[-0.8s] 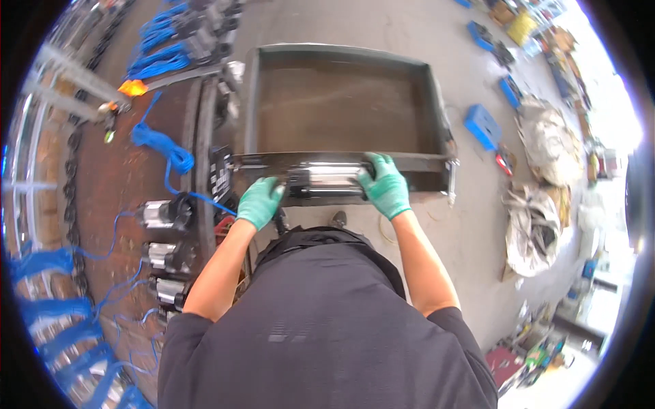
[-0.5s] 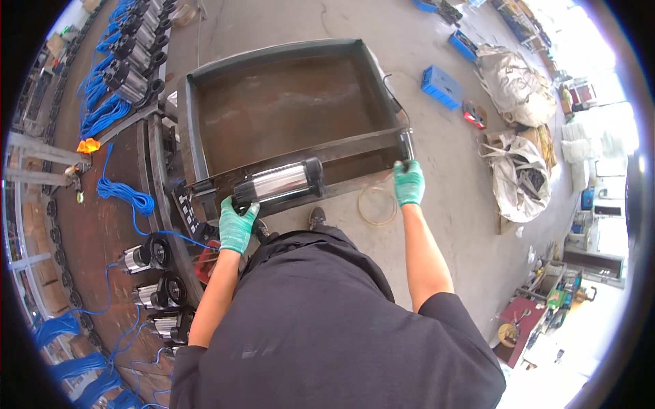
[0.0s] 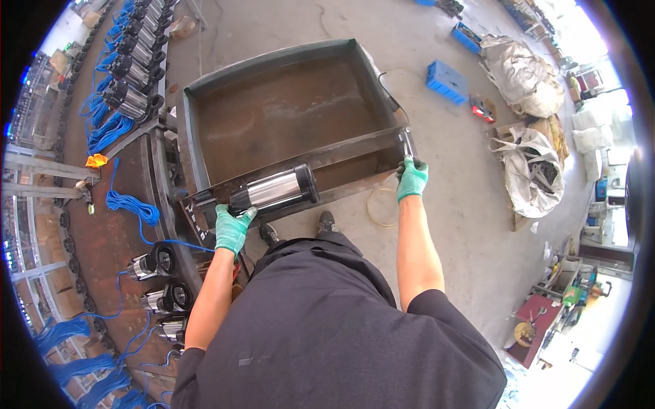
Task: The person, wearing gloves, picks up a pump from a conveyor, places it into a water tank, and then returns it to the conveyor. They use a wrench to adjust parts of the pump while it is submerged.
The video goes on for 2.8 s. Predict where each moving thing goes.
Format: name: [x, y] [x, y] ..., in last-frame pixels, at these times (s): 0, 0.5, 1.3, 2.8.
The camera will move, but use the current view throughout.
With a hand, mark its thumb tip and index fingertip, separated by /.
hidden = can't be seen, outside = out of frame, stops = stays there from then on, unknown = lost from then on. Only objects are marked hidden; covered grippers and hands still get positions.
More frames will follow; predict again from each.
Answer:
right hand: [409, 154]/[412, 157] [346, 176]/[343, 170] [341, 170]/[336, 167] [338, 160]/[334, 171]

